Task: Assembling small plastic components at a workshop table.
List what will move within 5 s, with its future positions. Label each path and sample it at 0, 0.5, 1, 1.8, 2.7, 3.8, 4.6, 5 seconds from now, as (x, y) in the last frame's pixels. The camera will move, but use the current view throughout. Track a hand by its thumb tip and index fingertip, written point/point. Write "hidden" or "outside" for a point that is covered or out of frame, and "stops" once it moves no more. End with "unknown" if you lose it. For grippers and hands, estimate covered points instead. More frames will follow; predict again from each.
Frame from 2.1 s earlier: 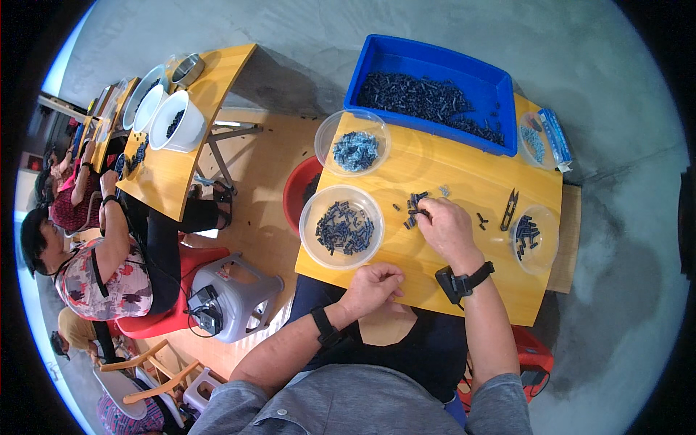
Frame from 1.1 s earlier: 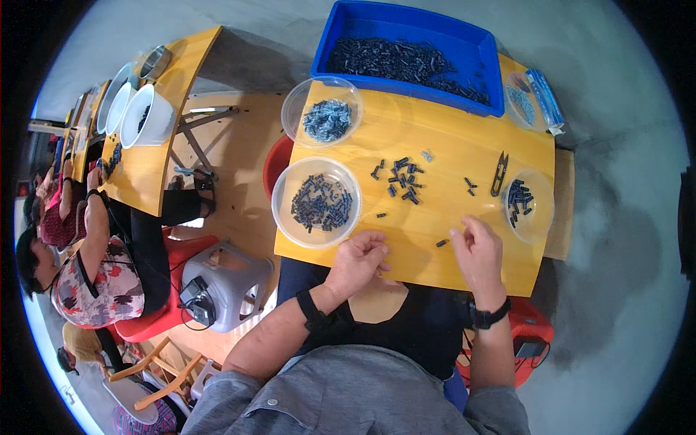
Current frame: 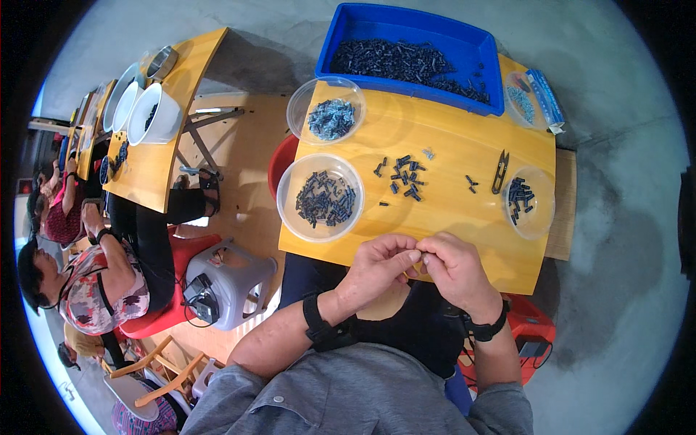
small black plastic tube: (421, 256) (417, 256) (409, 253) (400, 250) (398, 248) (391, 268) (401, 298) (404, 303)
tiny light blue plastic insert: hidden hidden hidden hidden (443, 175) (444, 225) (418, 294) (407, 305)
left hand: (413, 252)/(419, 250) (406, 255)/(417, 258) (403, 262)/(409, 264) (399, 255)/(402, 254) (395, 254)/(400, 251) (392, 274)/(394, 272) (399, 305)/(405, 298) (403, 311)/(408, 305)
right hand: (428, 256)/(425, 248) (420, 262)/(422, 257) (411, 263)/(408, 259) (436, 172)/(438, 166) (445, 177)/(446, 176) (455, 227)/(447, 219) (430, 288)/(423, 291) (415, 298)/(414, 308)

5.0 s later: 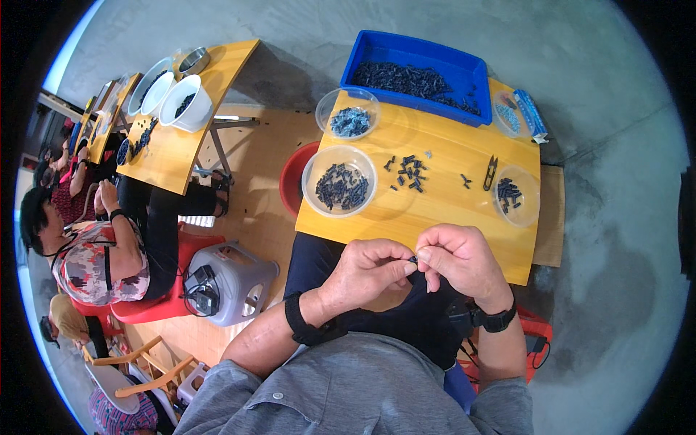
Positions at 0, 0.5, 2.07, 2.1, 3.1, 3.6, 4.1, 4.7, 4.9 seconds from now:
small black plastic tube: (413, 260) hidden hidden hidden (393, 253) (402, 234) (408, 238) stops
small black plastic connector: hidden hidden hidden hidden (420, 179) (435, 197) (414, 231) stops
left hand: (412, 267)/(416, 264) (413, 264)/(413, 263) (413, 260)/(415, 264) (413, 262)/(415, 267) (395, 259)/(396, 257) (403, 239)/(407, 236) (406, 243)/(412, 241) stops
right hand: (423, 250)/(422, 260) (416, 251)/(415, 256) (420, 255)/(420, 255) (420, 257)/(419, 257) (426, 183)/(427, 178) (441, 199)/(437, 195) (422, 231)/(420, 226) stops

